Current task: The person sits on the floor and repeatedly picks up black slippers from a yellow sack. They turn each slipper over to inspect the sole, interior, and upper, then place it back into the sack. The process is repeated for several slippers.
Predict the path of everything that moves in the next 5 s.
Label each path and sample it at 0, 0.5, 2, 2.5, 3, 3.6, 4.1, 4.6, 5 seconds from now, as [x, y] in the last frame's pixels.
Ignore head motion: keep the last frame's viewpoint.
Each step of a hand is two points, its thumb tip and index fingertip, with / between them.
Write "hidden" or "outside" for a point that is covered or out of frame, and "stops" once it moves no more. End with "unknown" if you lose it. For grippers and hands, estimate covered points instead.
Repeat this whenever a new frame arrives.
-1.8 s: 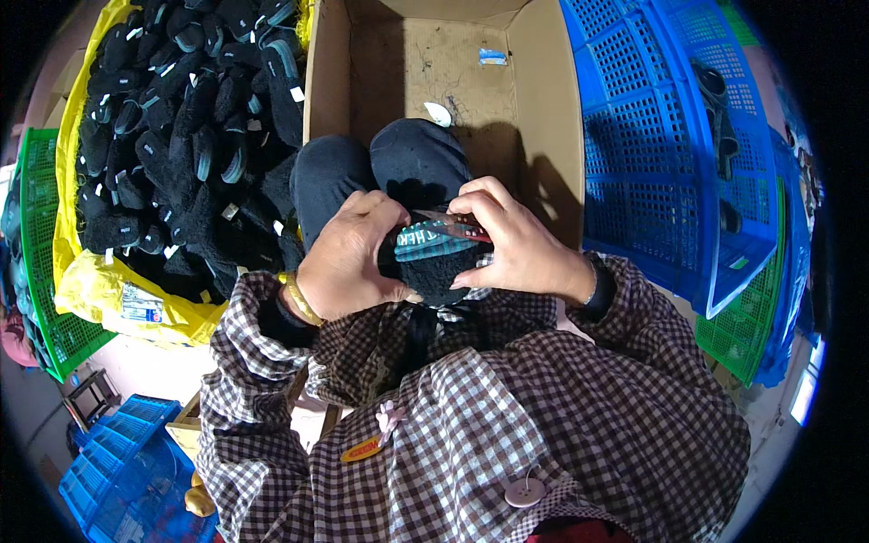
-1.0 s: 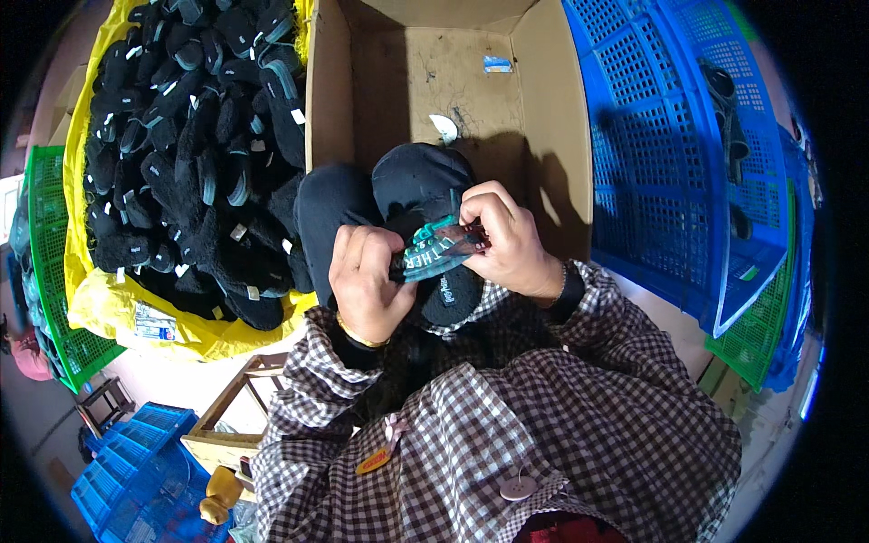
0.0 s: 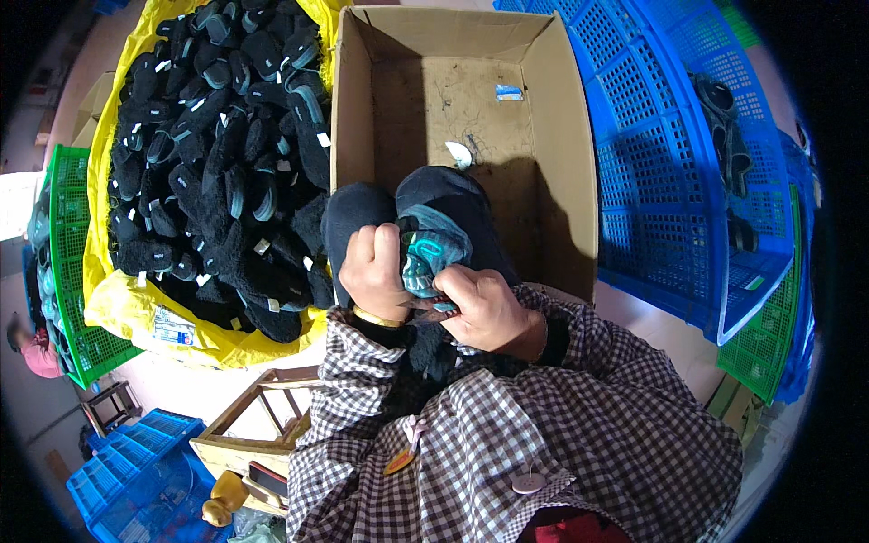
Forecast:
green Slytherin slipper with black fleece lining: [433, 261] [438, 280] [429, 238] [426, 252] [448, 259] [442, 274] [442, 265] [437, 274] [435, 281]
red-handled thread snips: [436, 308] hidden [444, 302] [543, 201] [497, 199] [469, 205] [483, 202] [473, 215] [479, 222]
left hand: [413, 245]/[400, 230] [453, 318]/[458, 308] [456, 277]/[454, 242] [452, 275]/[458, 233] [484, 275]/[488, 231] [463, 299]/[471, 260] [472, 278]/[476, 239] [463, 291]/[460, 254] [460, 294]/[464, 260]
right hand: [431, 308]/[440, 291] [472, 274]/[477, 253] [442, 304]/[445, 278] [505, 215]/[489, 224] [483, 197]/[466, 208] [455, 210]/[471, 213] [467, 202]/[476, 209] [458, 216]/[473, 216] [462, 222]/[475, 228]

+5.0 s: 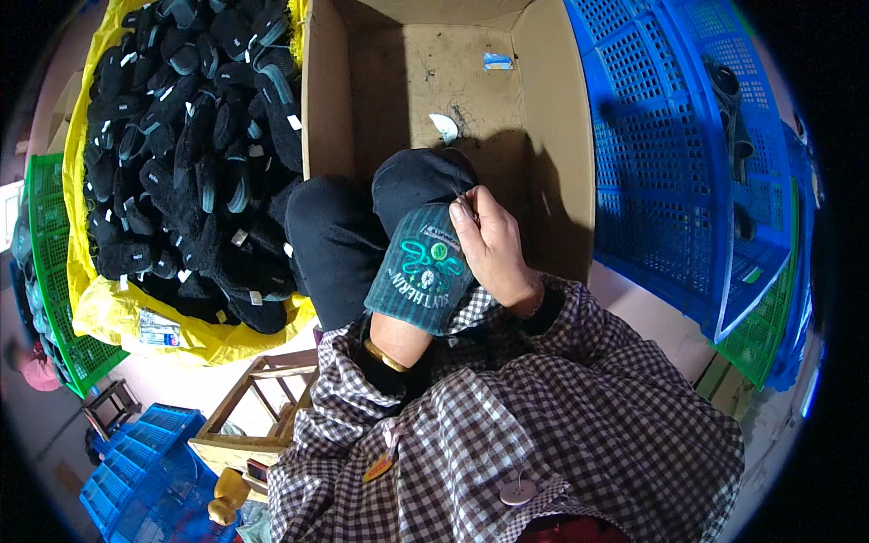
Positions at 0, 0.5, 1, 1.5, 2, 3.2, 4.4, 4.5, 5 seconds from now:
green Slytherin slipper with black fleece lining: [422, 269] [425, 260] [425, 256] [423, 269] [437, 274] [426, 241] [471, 223] [511, 192] hidden
green Slytherin slipper with black fleece lining: [236, 266] [236, 266] [236, 266] [236, 266] [236, 266] [236, 266] [236, 266] [236, 266] [251, 253]
red-handled thread snips: [467, 206] [470, 193] [463, 188] [471, 208] [486, 190] [564, 172] hidden hidden hidden
left hand: [449, 281]/[452, 246] [457, 276]/[462, 238] [456, 267]/[456, 227] [437, 298]/[443, 261] [399, 341]/[365, 305] [387, 313]/[352, 298] [321, 254]/[356, 239] [295, 263]/[318, 242] [268, 257]/[248, 268]
right hand: [449, 207]/[463, 212] [454, 195]/[466, 199] [451, 188]/[464, 196] [450, 209]/[467, 210] [476, 198]/[479, 202] [547, 181]/[527, 178] [549, 209]/[547, 171] [593, 197]/[599, 168] [675, 150]/[662, 149]

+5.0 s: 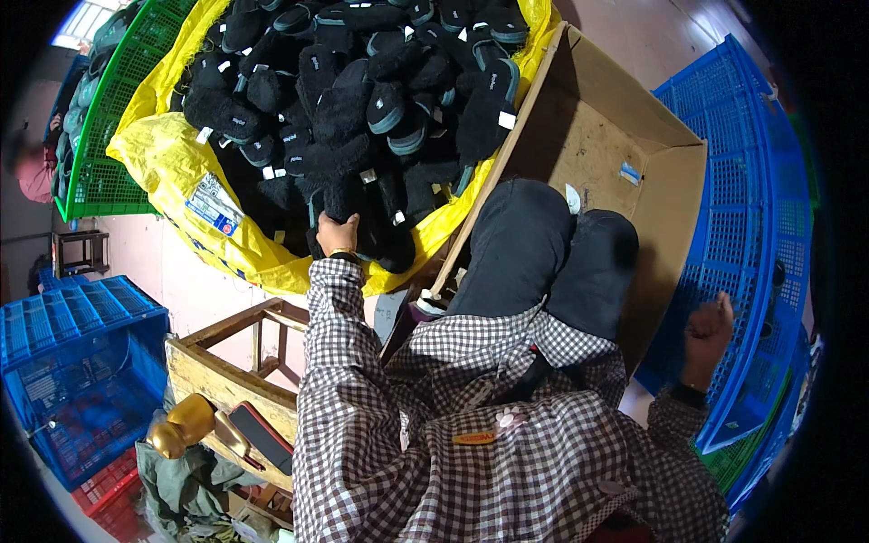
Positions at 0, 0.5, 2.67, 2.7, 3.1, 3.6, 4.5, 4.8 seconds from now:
green Slytherin slipper with black fleece lining: [339, 201] [490, 276] [576, 299] [576, 298] [603, 303] [624, 274] [641, 245] [630, 259]
red-handled thread snips: hidden [619, 302] [627, 236] [627, 234] [651, 257] [660, 268] hidden hidden
left hand: [354, 214]/[324, 213] [470, 316]/[464, 277] [564, 264]/[564, 260] [562, 266]/[564, 259] [593, 240]/[582, 243] [589, 230]/[583, 210] [582, 316]/[582, 281] [590, 266]/[594, 259]
right hand: [729, 300]/[722, 296] [604, 304]/[579, 286] [639, 258]/[613, 249] [637, 251]/[611, 244] [646, 280]/[631, 265] [654, 272]/[649, 271] [656, 283]/[647, 296] [672, 283]/[664, 278]

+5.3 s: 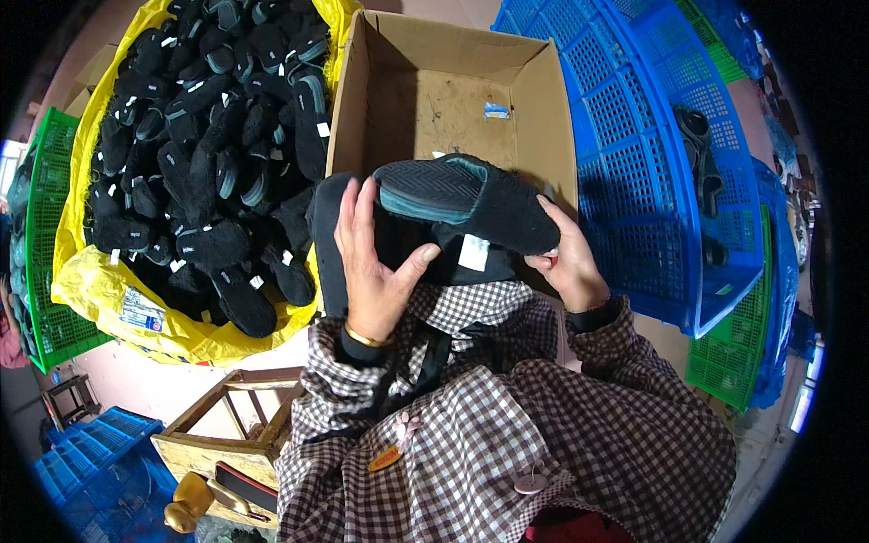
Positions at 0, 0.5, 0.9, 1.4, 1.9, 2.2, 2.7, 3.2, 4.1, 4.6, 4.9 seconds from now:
green Slytherin slipper with black fleece lining: [468, 201] [468, 212] [468, 212] [468, 215] [467, 221] [465, 233] [472, 234] [482, 241] [447, 254] [417, 262] [416, 268]
red-handled thread snips: hidden hidden hidden hidden hidden [538, 206] [581, 209] [549, 232] [481, 281] [455, 315] [443, 280]
left hand: [432, 244]/[369, 183] [412, 202]/[405, 204] [404, 184]/[404, 211] [382, 181]/[404, 210] [355, 194]/[398, 204] [373, 212]/[388, 197] [402, 229]/[392, 191] [407, 233]/[396, 199] [428, 228]/[425, 237] [416, 247]/[410, 244] [404, 264]/[391, 254]
right hand: [544, 200]/[529, 203] [535, 204]/[529, 216] [533, 201]/[532, 213] [534, 200]/[531, 212] [531, 204]/[526, 217] [541, 216]/[526, 220] [547, 247]/[545, 205] [547, 256]/[551, 212] [464, 299]/[475, 238] [454, 318]/[443, 260] [428, 310]/[436, 273]

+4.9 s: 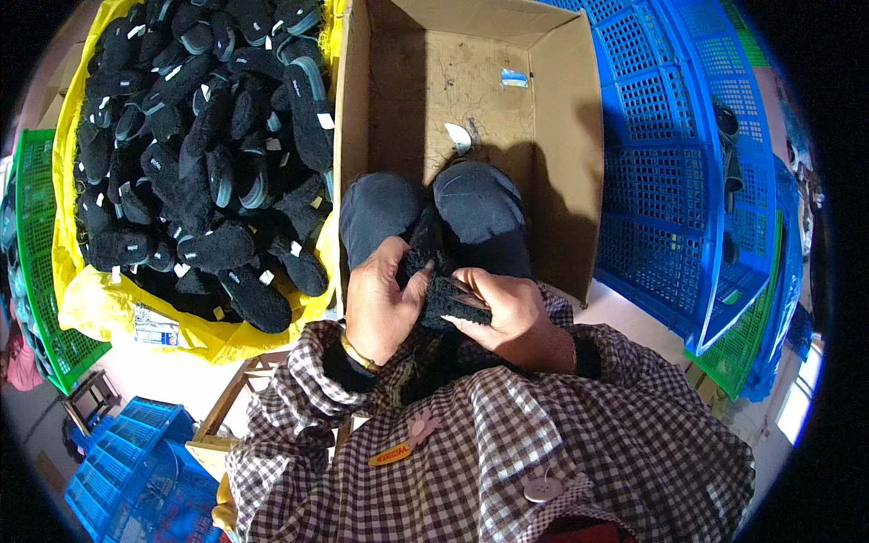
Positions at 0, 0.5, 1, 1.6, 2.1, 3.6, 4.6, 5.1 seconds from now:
green Slytherin slipper with black fleece lining: [434, 276] [439, 269] [437, 275] [445, 265] [461, 264] [423, 246] [438, 272] [449, 227]
red-handled thread snips: [463, 289] [456, 250] [468, 218] [491, 218] [502, 233] [456, 203] [481, 247] [482, 200]
left hand: [422, 270]/[408, 260] [424, 306]/[422, 275] [429, 316]/[411, 280] [443, 315]/[410, 279] [454, 312]/[437, 289] [423, 287]/[395, 285] [433, 306]/[394, 286] [443, 260]/[412, 241]
right hand: [449, 319]/[456, 282] [440, 293]/[443, 245] [436, 261]/[437, 236] [452, 255]/[456, 236] [479, 286]/[472, 240] [428, 268]/[415, 235] [453, 288]/[461, 242] [458, 243]/[472, 209]

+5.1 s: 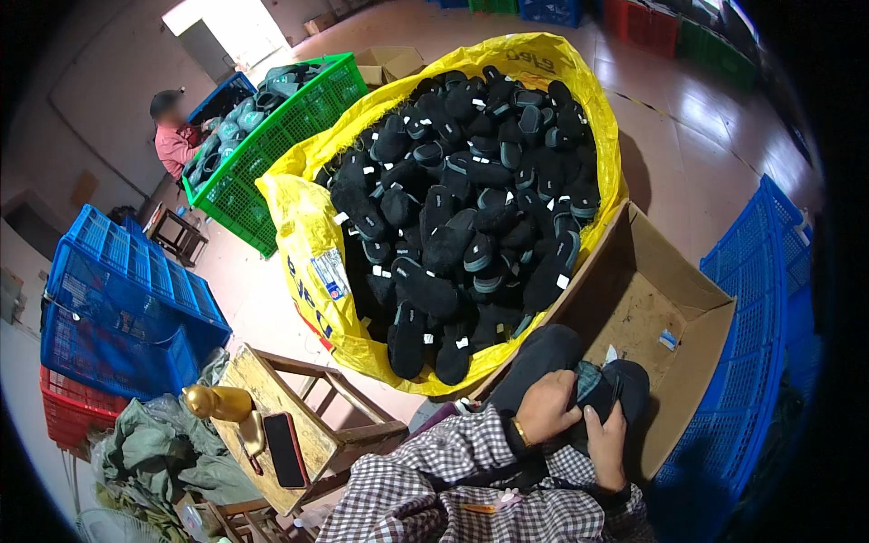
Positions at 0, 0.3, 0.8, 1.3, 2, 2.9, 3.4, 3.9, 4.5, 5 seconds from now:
green Slytherin slipper with black fleece lining: [592, 394] [592, 399] [586, 397] [567, 390] [579, 412] [573, 457] [576, 456] [591, 422] [580, 408] [572, 420]
red-handled thread snips: [618, 392] [621, 418] [607, 410] [622, 413] [646, 417] [599, 450] [597, 449] [610, 422] [592, 435] [575, 444]
left hand: [577, 408]/[571, 384] [577, 417]/[573, 393] [575, 412]/[568, 392] [569, 422]/[571, 396] [551, 448]/[568, 401] [540, 466]/[573, 431] [546, 452]/[572, 431] [579, 430]/[582, 405] [568, 398]/[568, 389] [552, 420]/[574, 396]
right hand: [589, 408]/[606, 398] [598, 418]/[607, 413] [584, 421]/[598, 408] [564, 408]/[568, 384] [627, 413]/[631, 406] [573, 478]/[599, 436] [580, 469]/[606, 435] [603, 419]/[614, 416] [577, 427]/[590, 427] [565, 443]/[581, 435]

